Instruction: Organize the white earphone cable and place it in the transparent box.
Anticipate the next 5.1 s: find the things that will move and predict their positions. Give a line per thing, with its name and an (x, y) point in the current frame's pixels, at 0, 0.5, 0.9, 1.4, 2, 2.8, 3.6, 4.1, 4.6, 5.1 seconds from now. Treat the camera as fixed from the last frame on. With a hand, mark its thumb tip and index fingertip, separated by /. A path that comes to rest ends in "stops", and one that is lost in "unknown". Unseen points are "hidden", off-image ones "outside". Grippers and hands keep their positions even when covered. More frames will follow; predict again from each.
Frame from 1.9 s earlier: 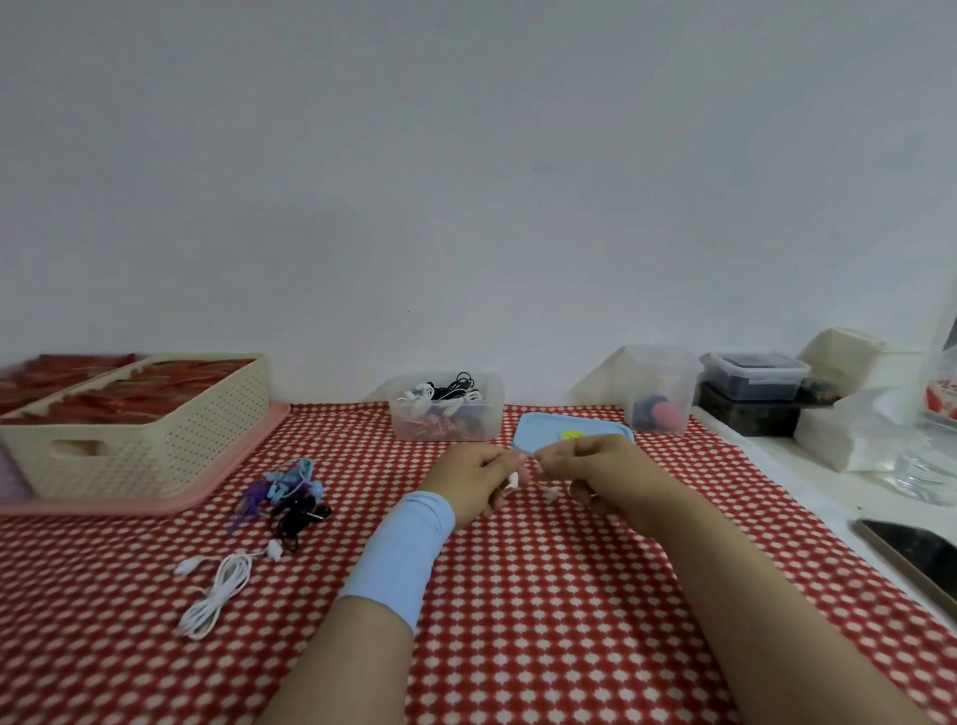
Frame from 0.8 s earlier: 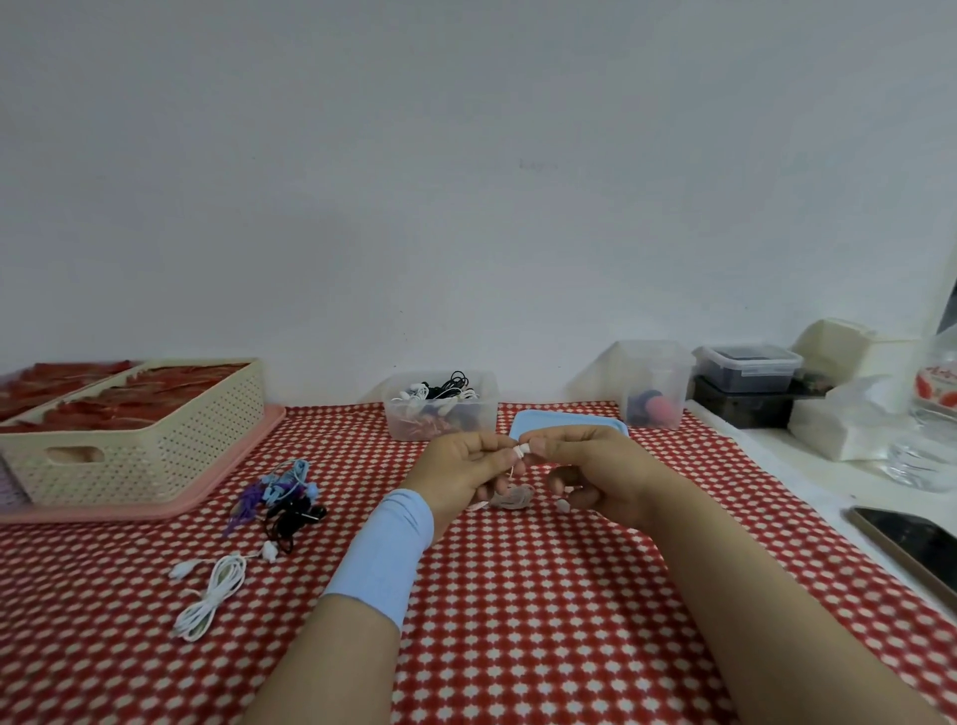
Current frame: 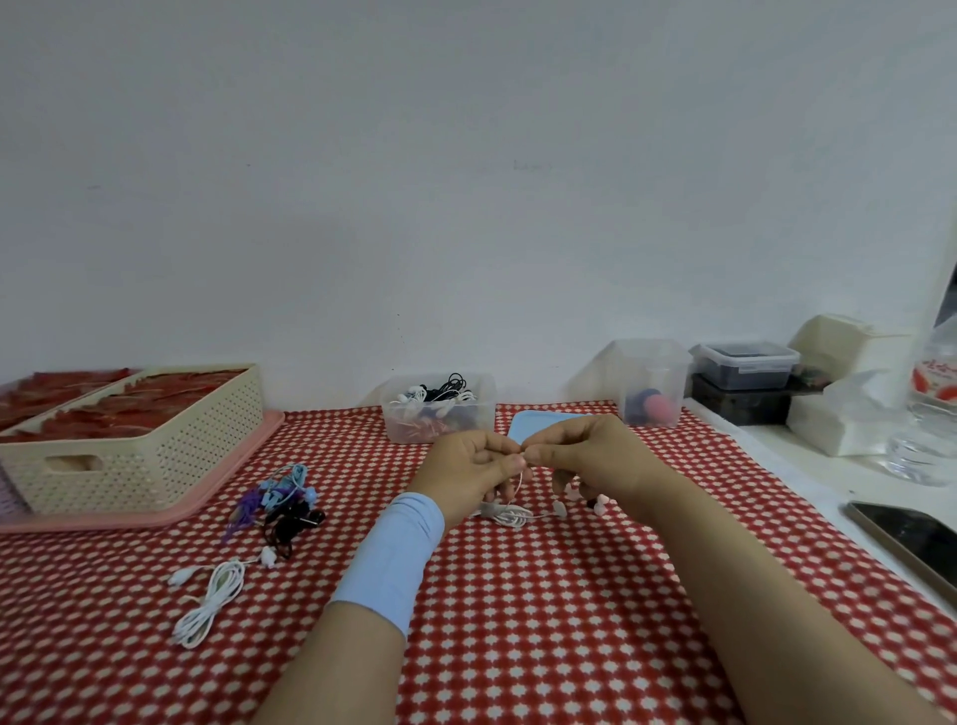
white earphone cable: (508, 513) (510, 514) (552, 510) (550, 547) (522, 499) (532, 506) (543, 511) (515, 513) (517, 512) (506, 502)
left hand: (519, 460)/(522, 453) (523, 477)/(528, 456) (554, 514)/(552, 499) (570, 505)/(568, 490) (515, 434)/(530, 427) (525, 439)/(539, 438) (521, 447)/(525, 438) (525, 455)/(531, 447) (519, 453)/(523, 448) (489, 439)/(492, 416)
right hand: (526, 451)/(524, 454) (609, 485)/(615, 483) (622, 495)/(617, 501) (575, 448)/(563, 441) (550, 431)/(539, 428) (538, 440)/(523, 434) (530, 448)/(527, 443) (535, 446)/(525, 454) (533, 435)/(526, 447) (527, 476)/(529, 485)

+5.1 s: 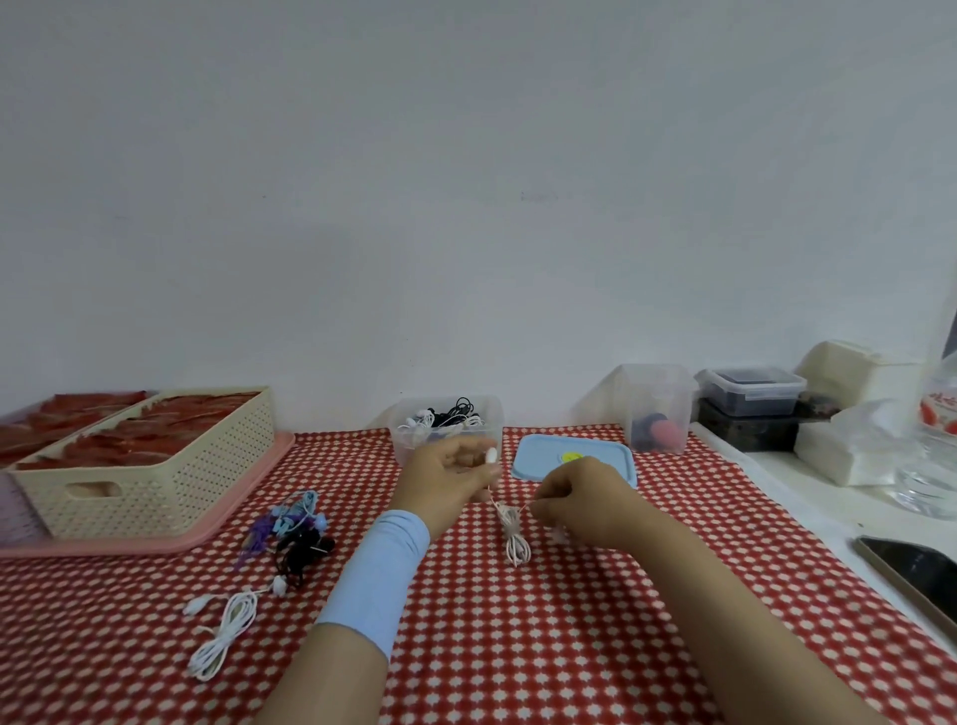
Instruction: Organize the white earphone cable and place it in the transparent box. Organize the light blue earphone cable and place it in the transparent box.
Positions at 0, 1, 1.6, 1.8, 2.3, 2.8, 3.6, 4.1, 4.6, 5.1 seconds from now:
white earphone cable: (513, 535) (437, 417) (445, 420) stops
light blue earphone cable: (298, 513) (298, 513) (298, 513) (298, 513) (310, 473) (449, 464) (520, 549) (521, 551) (519, 542) (513, 540)
purple earphone cable: (257, 535) (257, 535) (257, 535) (257, 535) (284, 518) (399, 522) (371, 543) (353, 557) stops
left hand: (496, 470)/(499, 447) (422, 417)/(425, 408) (348, 420)/(366, 422) (296, 473)/(309, 473) (302, 475)/(306, 443) (420, 501)/(421, 475) (522, 518)/(499, 525) (538, 533)/(542, 528) (534, 516)/(542, 516) (516, 486)/(523, 474)
right hand: (534, 507)/(535, 515) (454, 407)/(450, 399) (395, 400)/(377, 405) (328, 466)/(314, 468) (320, 463)/(316, 451) (454, 460)/(447, 453) (566, 471)/(558, 463) (584, 518)/(581, 513) (557, 495)/(553, 487) (556, 499)/(553, 496)

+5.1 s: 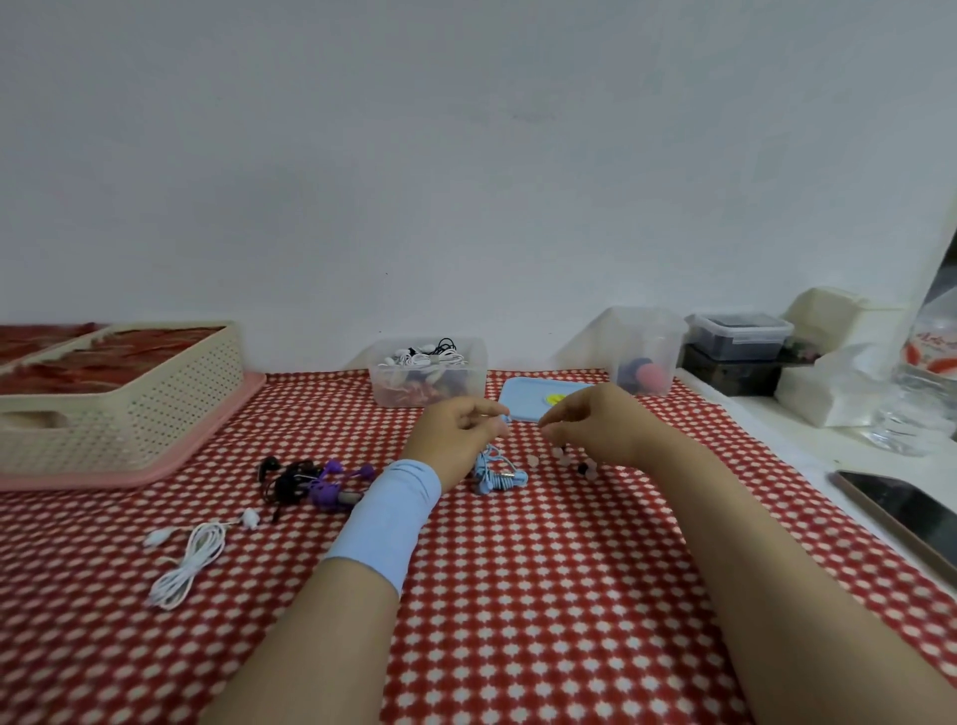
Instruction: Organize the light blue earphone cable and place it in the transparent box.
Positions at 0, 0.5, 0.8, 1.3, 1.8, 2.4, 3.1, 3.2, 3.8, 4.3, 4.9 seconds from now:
left hand: (502, 420)/(509, 409) (500, 410)/(505, 401) (504, 410)/(510, 402) (510, 412)/(518, 405) (516, 425)/(520, 419) (509, 418)/(505, 408) (490, 435)/(480, 418) (486, 443)/(478, 428) (506, 476)/(515, 465) (499, 403)/(507, 394) (501, 406)/(514, 404)
right hand: (543, 434)/(539, 432) (550, 432)/(533, 433) (525, 408)/(521, 403) (523, 412)/(509, 409) (523, 423)/(507, 423) (522, 404)/(515, 395) (547, 438)/(543, 440) (538, 435)/(531, 426) (522, 421)/(522, 424) (524, 395)/(513, 400) (519, 399)/(501, 405)

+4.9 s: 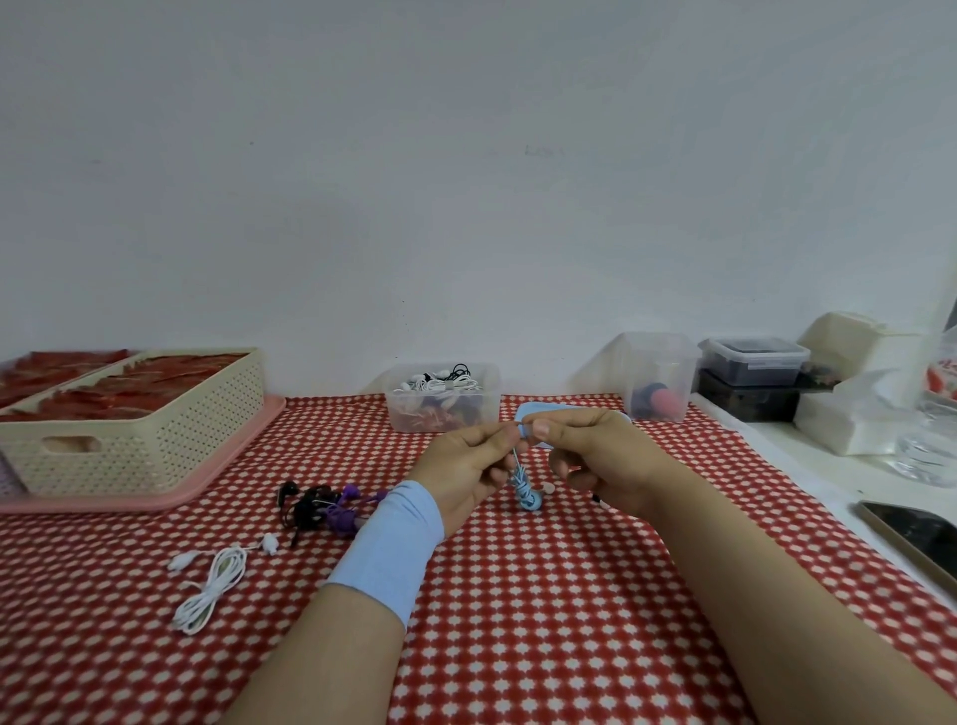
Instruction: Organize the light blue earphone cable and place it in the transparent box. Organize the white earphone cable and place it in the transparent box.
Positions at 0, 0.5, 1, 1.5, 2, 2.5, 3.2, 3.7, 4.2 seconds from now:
white earphone cable: (211, 586) (211, 586) (211, 586) (211, 586) (211, 586) (211, 586) (211, 586) (192, 598) (404, 501)
left hand: (515, 433)/(528, 431) (518, 435)/(528, 436) (504, 438)/(502, 412) (484, 443)/(480, 427) (481, 450)/(476, 440) (374, 449)/(396, 431) (255, 517)/(251, 514) (265, 532)/(243, 552) (414, 417)/(423, 418)
right hand: (533, 427)/(515, 432) (530, 432)/(522, 425) (570, 433)/(559, 433) (597, 448)/(580, 442) (557, 435)/(548, 434) (471, 441)/(471, 451) (308, 481)/(302, 484) (321, 481)/(312, 484) (444, 422)/(434, 417)

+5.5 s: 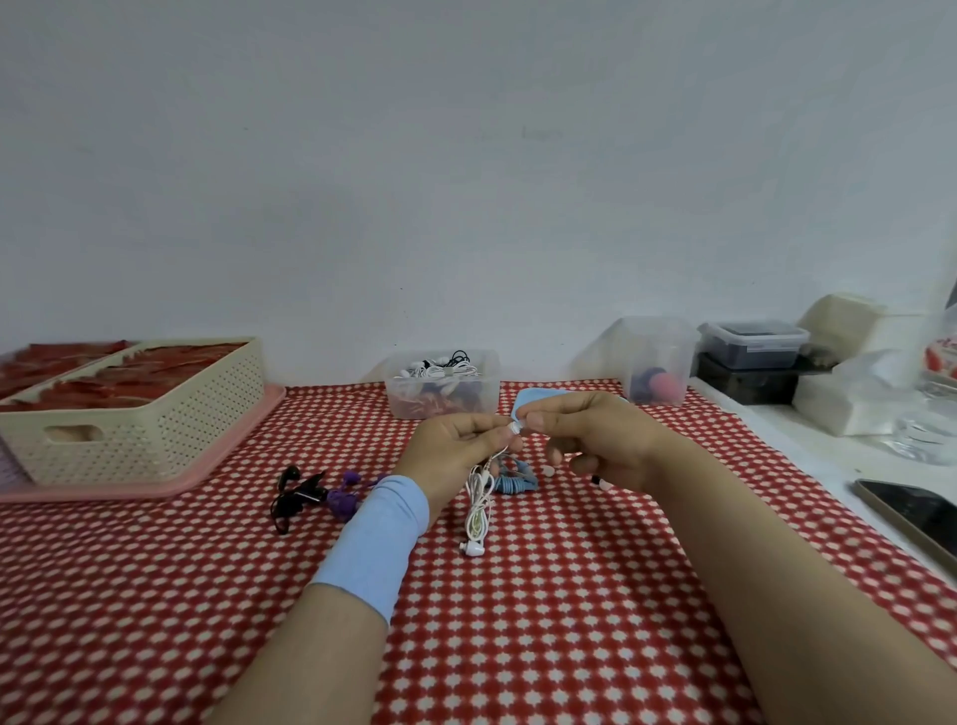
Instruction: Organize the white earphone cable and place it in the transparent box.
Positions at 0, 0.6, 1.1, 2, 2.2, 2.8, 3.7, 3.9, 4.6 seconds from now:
white earphone cable: (478, 505) (478, 507) (484, 513) (512, 524) (512, 524) (512, 524) (510, 507) (507, 501) (508, 480)
left hand: (512, 431)/(517, 425) (514, 434)/(517, 429) (531, 441)/(526, 431) (507, 471)/(520, 467) (517, 477)/(505, 476) (529, 483)/(513, 512) (480, 514)/(467, 518) (490, 447)/(490, 443) (494, 410)/(514, 409)
right hand: (527, 426)/(513, 425) (522, 434)/(508, 434) (596, 407)/(589, 406) (572, 436)/(570, 441) (551, 425)/(551, 439) (546, 451)/(548, 464) (512, 431)/(511, 451) (505, 438)/(495, 440) (522, 405)/(509, 413)

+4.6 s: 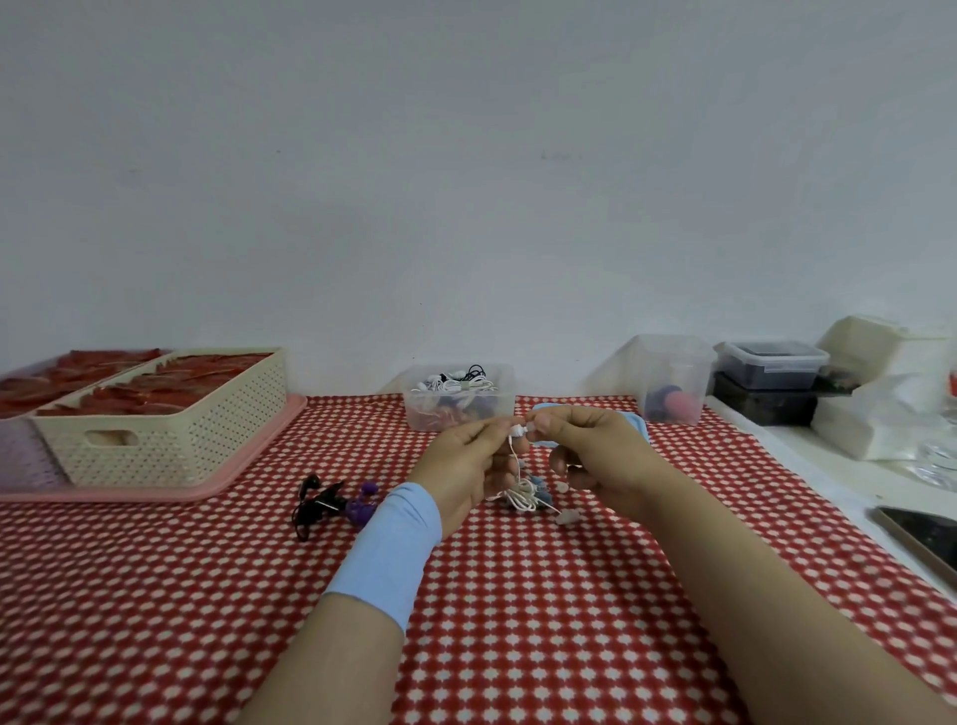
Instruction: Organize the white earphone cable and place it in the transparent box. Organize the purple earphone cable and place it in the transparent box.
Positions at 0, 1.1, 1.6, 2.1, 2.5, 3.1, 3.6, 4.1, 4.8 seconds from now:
light blue earphone cable: (538, 490) (538, 490) (538, 490) (538, 490) (527, 502) (494, 360) (471, 366) (472, 376) (472, 376)
white earphone cable: (522, 495) (515, 501) (502, 490) (485, 499) (487, 500) (459, 370) (441, 377) (432, 385) (432, 385)
left hand: (510, 426)/(530, 425) (522, 436)/(534, 438) (502, 436)/(492, 431) (475, 463)/(467, 447) (482, 467)/(483, 437) (455, 368)/(447, 362) (449, 368)/(436, 376) (426, 363)/(431, 366) (369, 481)/(373, 467)
right hand: (537, 422)/(524, 429) (534, 426)/(520, 427) (541, 426)/(535, 418) (520, 467)/(513, 453) (495, 490)/(513, 489) (496, 366)/(499, 363) (467, 377)/(477, 352) (465, 362)/(461, 352) (391, 498)/(389, 498)

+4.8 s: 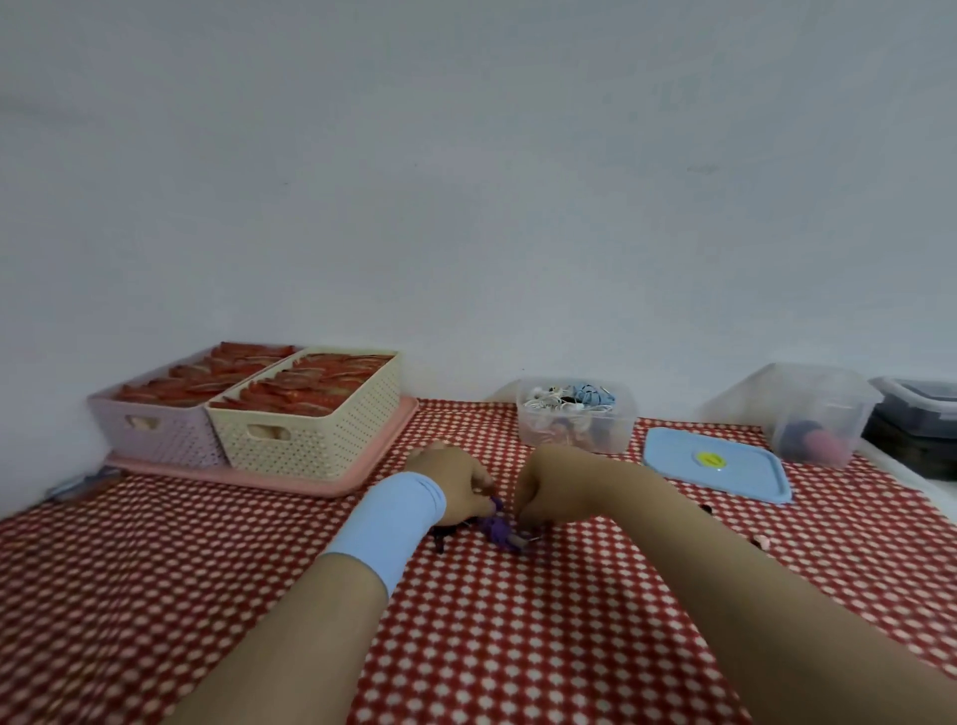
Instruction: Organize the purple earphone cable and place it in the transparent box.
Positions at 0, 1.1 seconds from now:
purple earphone cable: (504, 531) (662, 524)
left hand: (497, 499)/(496, 484) (631, 471)/(647, 467)
right hand: (518, 519)/(513, 517) (699, 512)/(692, 511)

